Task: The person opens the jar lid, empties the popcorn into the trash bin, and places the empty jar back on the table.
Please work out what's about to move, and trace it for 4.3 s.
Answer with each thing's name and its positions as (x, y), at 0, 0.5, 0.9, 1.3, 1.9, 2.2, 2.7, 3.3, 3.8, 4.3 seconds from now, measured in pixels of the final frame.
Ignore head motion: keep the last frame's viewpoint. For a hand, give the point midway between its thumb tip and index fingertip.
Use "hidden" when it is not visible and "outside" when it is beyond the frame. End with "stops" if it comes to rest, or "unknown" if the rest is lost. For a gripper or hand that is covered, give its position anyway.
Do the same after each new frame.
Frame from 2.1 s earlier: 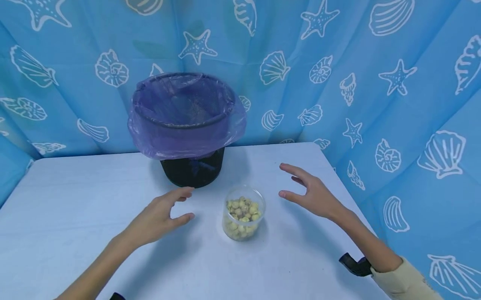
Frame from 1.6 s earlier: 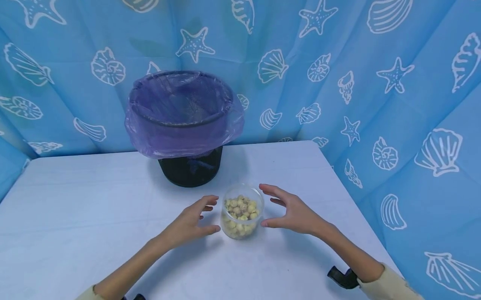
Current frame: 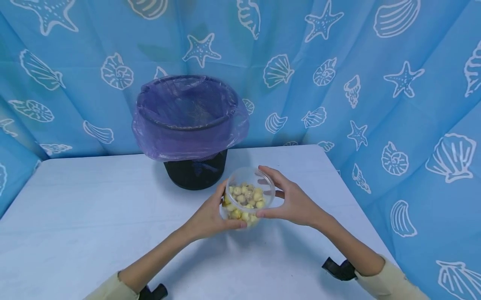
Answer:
clear plastic jar: (247, 200) (245, 191) (241, 183) (242, 182) (245, 193) (246, 196) (241, 180) (243, 188) (245, 199) (249, 175)
clear round jar lid: (250, 188) (250, 178) (244, 168) (245, 169) (248, 179) (250, 182) (244, 166) (248, 173) (251, 183) (256, 161)
yellow popcorn: (243, 205) (242, 198) (238, 188) (240, 185) (243, 199) (246, 203) (238, 186) (239, 193) (241, 207) (245, 182)
left hand: (244, 197) (245, 187) (243, 177) (245, 178) (247, 186) (249, 189) (244, 174) (246, 181) (249, 189) (250, 175)
right hand: (260, 187) (259, 176) (256, 167) (251, 167) (251, 174) (253, 177) (256, 162) (248, 171) (253, 179) (264, 154)

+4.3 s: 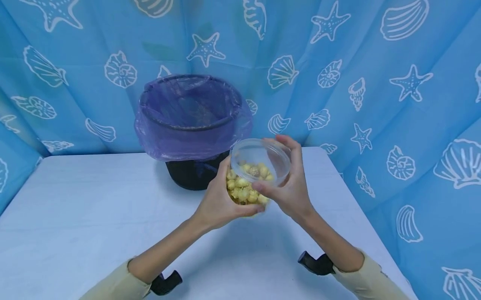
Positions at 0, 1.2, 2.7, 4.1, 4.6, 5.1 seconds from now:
clear plastic jar: (253, 177) (249, 187) (247, 177) (247, 189) (245, 177) (246, 189)
clear round jar lid: (260, 163) (257, 175) (251, 161) (252, 173) (249, 161) (251, 176)
yellow popcorn: (249, 184) (247, 191) (245, 183) (243, 196) (241, 181) (242, 194)
left hand: (253, 176) (252, 186) (249, 176) (246, 185) (246, 175) (247, 188)
right hand: (268, 156) (256, 174) (258, 158) (260, 167) (258, 163) (259, 173)

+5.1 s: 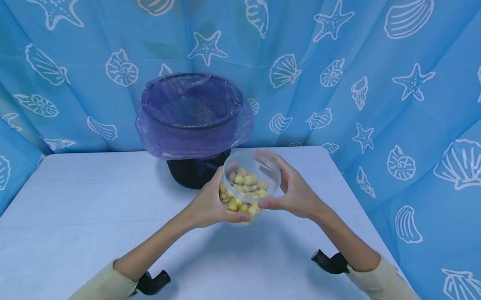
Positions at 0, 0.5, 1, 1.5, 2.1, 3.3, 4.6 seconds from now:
clear plastic jar: (247, 188) (244, 180) (245, 185) (245, 185) (245, 190) (247, 186) (221, 200)
clear round jar lid: (252, 175) (248, 164) (249, 171) (249, 172) (250, 177) (252, 171) (283, 167)
yellow popcorn: (243, 193) (240, 185) (241, 190) (241, 190) (241, 195) (243, 189) (218, 203)
left hand: (247, 187) (246, 178) (246, 184) (246, 184) (245, 189) (249, 185) (223, 196)
right hand: (260, 172) (263, 168) (259, 169) (262, 168) (258, 171) (257, 166) (283, 162)

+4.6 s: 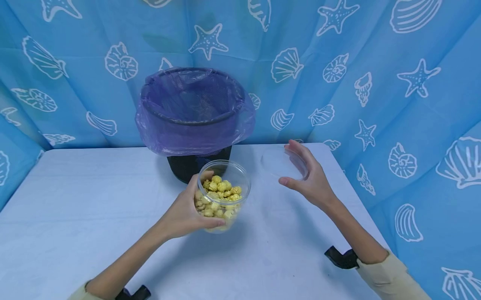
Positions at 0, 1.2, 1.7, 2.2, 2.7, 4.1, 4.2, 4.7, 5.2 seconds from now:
clear plastic jar: (222, 197) (167, 181) (143, 167) (125, 150) (117, 129) (159, 66) (163, 66) (170, 70) (171, 74)
clear round jar lid: (285, 164) (278, 202) stops
yellow popcorn: (219, 200) (168, 187) (147, 173) (130, 156) (116, 134) (149, 71) (154, 71) (169, 75) (176, 81)
left hand: (224, 193) (174, 181) (154, 168) (137, 152) (125, 133) (159, 74) (163, 72) (174, 75) (177, 79)
right hand: (284, 159) (279, 194) (277, 196) (279, 165) (269, 128) unknown

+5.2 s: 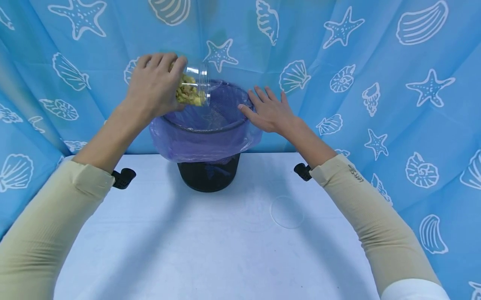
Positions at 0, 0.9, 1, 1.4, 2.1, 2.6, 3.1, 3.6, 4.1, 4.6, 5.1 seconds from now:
clear plastic jar: (184, 84) (188, 88) (189, 89) (190, 89) (196, 96) (197, 97) stops
yellow popcorn: (189, 91) (194, 97) (196, 98) (196, 99) (196, 105) (199, 106) (201, 109) (197, 110) (197, 110) (196, 113) (205, 115)
left hand: (189, 89) (195, 94) (195, 95) (195, 95) (199, 99) (200, 100) (200, 101) stops

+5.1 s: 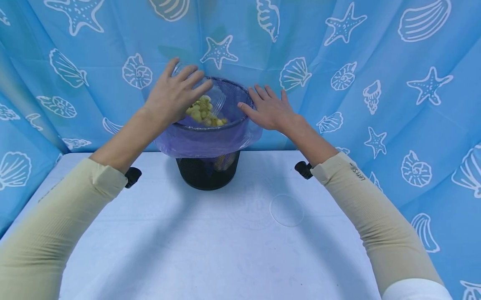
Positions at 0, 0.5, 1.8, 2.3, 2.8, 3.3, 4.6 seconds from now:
clear plastic jar: (200, 95) (200, 95) (206, 88) (199, 94) (190, 96) (193, 97) (106, 128)
yellow popcorn: (204, 113) (220, 162) stops
left hand: (204, 100) (203, 100) (207, 91) (201, 98) (199, 108) (197, 99) (114, 128)

